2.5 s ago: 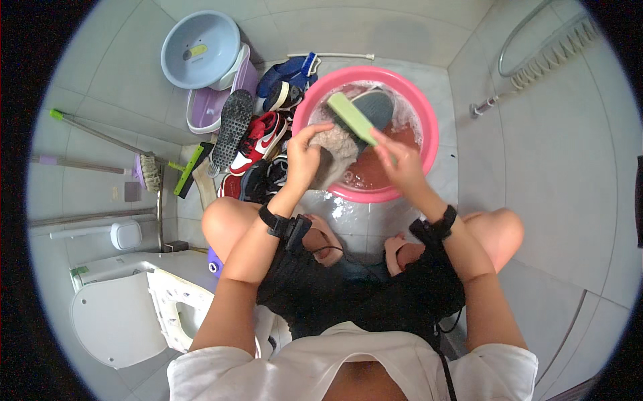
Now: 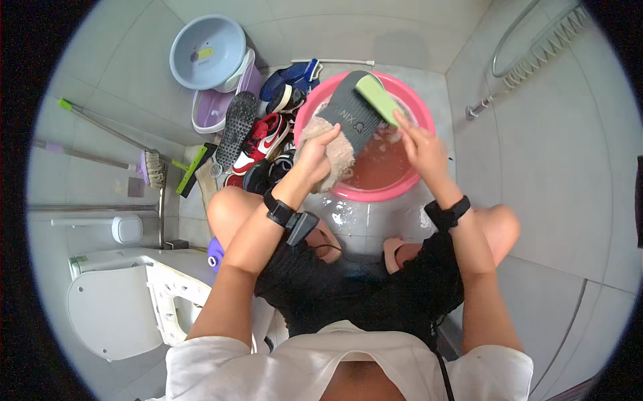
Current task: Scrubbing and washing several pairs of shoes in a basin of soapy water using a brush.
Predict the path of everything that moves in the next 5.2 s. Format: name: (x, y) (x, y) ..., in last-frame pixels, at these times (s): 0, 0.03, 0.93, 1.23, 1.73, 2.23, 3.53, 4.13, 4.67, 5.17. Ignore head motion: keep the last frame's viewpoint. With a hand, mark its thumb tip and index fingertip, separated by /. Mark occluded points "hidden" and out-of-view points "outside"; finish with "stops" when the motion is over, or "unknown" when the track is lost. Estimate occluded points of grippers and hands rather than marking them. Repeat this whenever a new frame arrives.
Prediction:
green scrub brush with black bristles: (389, 110) (393, 108) (379, 128) (364, 148) (366, 155) (351, 126) (397, 146) (414, 148) (396, 142) (437, 143)
grey slipper with fuzzy beige lining: (342, 125) (343, 125) (347, 129) (341, 126) (317, 129) (319, 124) (326, 120) (179, 125) (221, 168) (221, 168)
left hand: (335, 125)/(347, 121) (335, 125)/(346, 121) (337, 124)/(347, 121) (326, 122)/(342, 119) (307, 120)/(326, 111) (315, 109)/(336, 105) (293, 110)/(317, 101) (169, 122)/(184, 114) (182, 90)/(193, 89) (118, 25)/(135, 14)
right hand: (401, 132)/(396, 112) (398, 134)/(393, 115) (397, 145)/(393, 131) (392, 155)/(382, 142) (381, 178)/(374, 158) (367, 151)/(359, 129) (384, 142)/(379, 131) (415, 153)/(419, 144) (396, 150)/(400, 138) (434, 145)/(435, 135)

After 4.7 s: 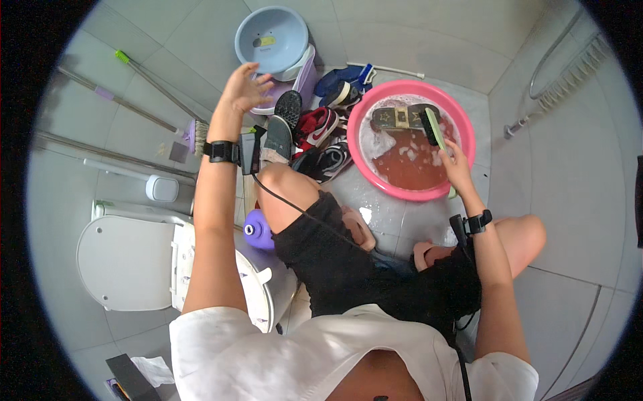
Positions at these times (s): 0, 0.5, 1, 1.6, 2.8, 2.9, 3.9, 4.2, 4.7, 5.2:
green scrub brush with black bristles: (441, 145) (478, 148) (474, 133) (458, 121) (492, 134) (491, 132) (469, 109) (460, 99) (450, 119) (451, 150)
grey slipper with fuzzy beige lining: (404, 118) (404, 118) (404, 118) (404, 118) (415, 121) (415, 119) (415, 113) (420, 112) (422, 132) (428, 152)
left hand: (257, 62)/(265, 65) outside unknown
right hand: (440, 153)/(445, 143) (476, 149)/(477, 142) (472, 135)/(472, 126) (457, 124)/(458, 117) (494, 131)/(496, 145) (492, 128)/(494, 142) (453, 118)/(456, 110) (436, 116)/(443, 100) (431, 129)/(440, 120) (439, 153)/(439, 155)

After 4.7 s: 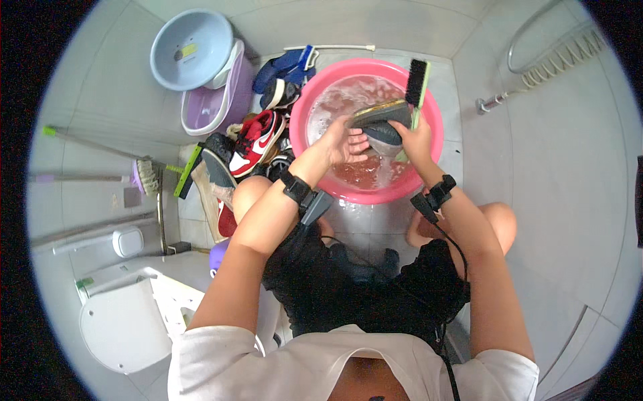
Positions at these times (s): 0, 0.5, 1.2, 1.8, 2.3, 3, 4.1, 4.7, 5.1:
green scrub brush with black bristles: (415, 106) (420, 134) (439, 147) (427, 160) (394, 156) (377, 155) (362, 175) (367, 171) (374, 169)
grey slipper with fuzzy beige lining: (382, 122) (392, 137) (392, 118) stops
purple detergent bottle: (219, 259) (219, 259) (219, 259) (241, 262) (247, 224) (298, 166) (288, 181) (288, 176) (284, 178)
left hand: (352, 114)/(364, 131) (191, 165)/(195, 152) (267, 239)/(275, 237) (267, 246)/(265, 249) (243, 223)/(238, 220) (273, 150)/(278, 124) (270, 169)/(273, 146) (267, 167)/(268, 145) (260, 163)/(261, 156)
right hand: (392, 122)/(402, 108) (406, 139)/(407, 141) (437, 141)/(419, 142) (431, 159)/(415, 161) (396, 159)/(388, 164) (379, 160)/(372, 164) (362, 180)/(359, 186) (369, 176)/(363, 180) (379, 174)/(372, 178)

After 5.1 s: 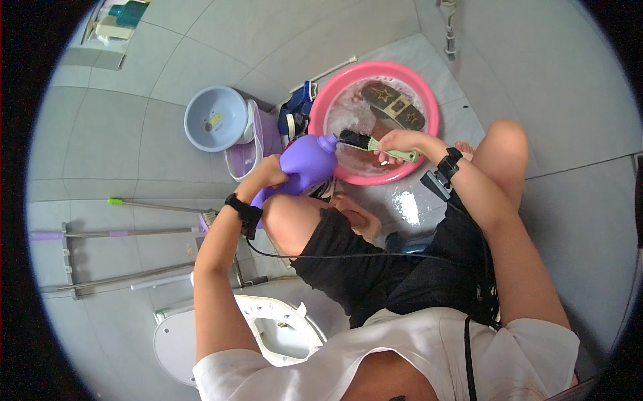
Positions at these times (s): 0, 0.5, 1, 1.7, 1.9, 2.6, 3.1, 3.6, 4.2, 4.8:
green scrub brush with black bristles: (375, 145) (384, 126) (402, 124) (404, 88) (403, 73) (427, 57) (442, 55) (412, 64) (375, 101) (375, 90)
grey slipper with fuzzy beige lining: (393, 105) (393, 105) (393, 105) (393, 105) (393, 105) (390, 106) (393, 112) (359, 122) (334, 134) (331, 96)
purple detergent bottle: (298, 172) (269, 201) (298, 254) (291, 266) (264, 251) stops
left hand: (287, 176)/(287, 171) (273, 212)/(272, 210) (300, 257)/(301, 259) (293, 265)/(295, 259) (258, 193)/(266, 185) (415, 111)/(392, 119) (407, 108)/(375, 116) (358, 117)/(348, 118) (321, 135)/(332, 130) (338, 127)/(308, 101)
right hand: (380, 148)/(378, 155) (388, 128)/(382, 136) (400, 127)/(396, 134) (405, 93)/(400, 96) (405, 75)/(398, 79) (431, 58)/(419, 62) (443, 56)/(435, 65) (411, 64)/(404, 68) (376, 102)/(374, 111) (366, 89)/(364, 95)

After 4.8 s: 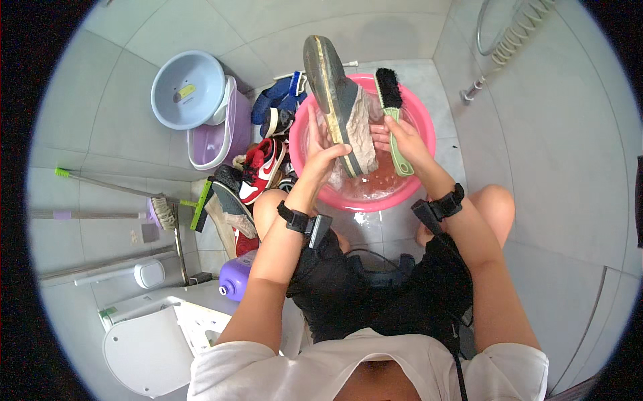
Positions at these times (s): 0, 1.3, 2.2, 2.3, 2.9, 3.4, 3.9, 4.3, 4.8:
green scrub brush with black bristles: (393, 118) (410, 114) (393, 128) (390, 130) (372, 134) (375, 139) (385, 133) (386, 130) (399, 134)
grey slipper with fuzzy beige lining: (342, 108) (358, 108) (372, 152) (371, 152) (370, 151) (365, 155) stops
left hand: (347, 150)/(315, 106) (360, 158)/(312, 106) (368, 173)/(357, 122) (369, 177)/(358, 125) (363, 166)/(360, 151) (359, 166)/(358, 153) (365, 166)/(350, 143) (362, 166)/(340, 155) (349, 156)/(344, 129)
right hand: (386, 115)/(377, 118) (388, 120)/(398, 122) (377, 142)/(381, 138) (374, 145)/(377, 141) (360, 141)/(365, 138) (363, 142)/(370, 147) (372, 133)/(377, 138) (375, 129)/(376, 140) (389, 126)/(385, 133)

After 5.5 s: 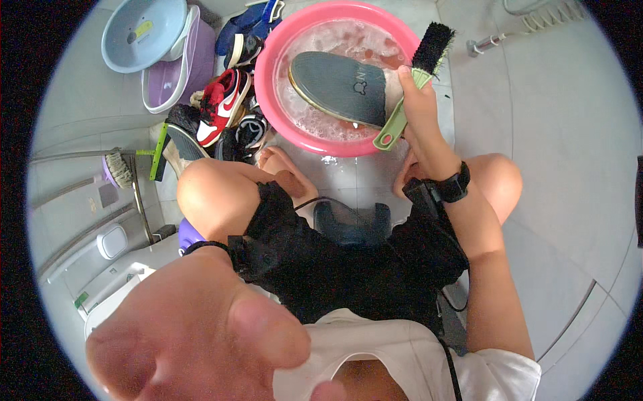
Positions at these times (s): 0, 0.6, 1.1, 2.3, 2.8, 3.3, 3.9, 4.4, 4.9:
green scrub brush with black bristles: (415, 85) (410, 80) (402, 80) (375, 74) (372, 81) (360, 83) (368, 69) (352, 93) (365, 68)
grey slipper with fuzzy beige lining: (347, 92) (358, 59) (357, 41) (341, 89) (338, 97) stops
left hand: (324, 355)/(303, 396) (326, 97)/(274, 18) (355, 107)/(293, 16) (333, 107)/(323, 71) (330, 118)/(329, 82) (330, 120)/(327, 82) (330, 114)/(327, 84) (330, 106)/(324, 80) (333, 110)/(323, 81)
right hand: (403, 70)/(398, 69) (399, 60)/(370, 55) (386, 59)/(362, 50) (391, 96)/(379, 68) (391, 97)/(383, 71) (382, 99)/(371, 71) (382, 100)/(371, 76) (376, 106)/(360, 84) (386, 94)/(376, 71)

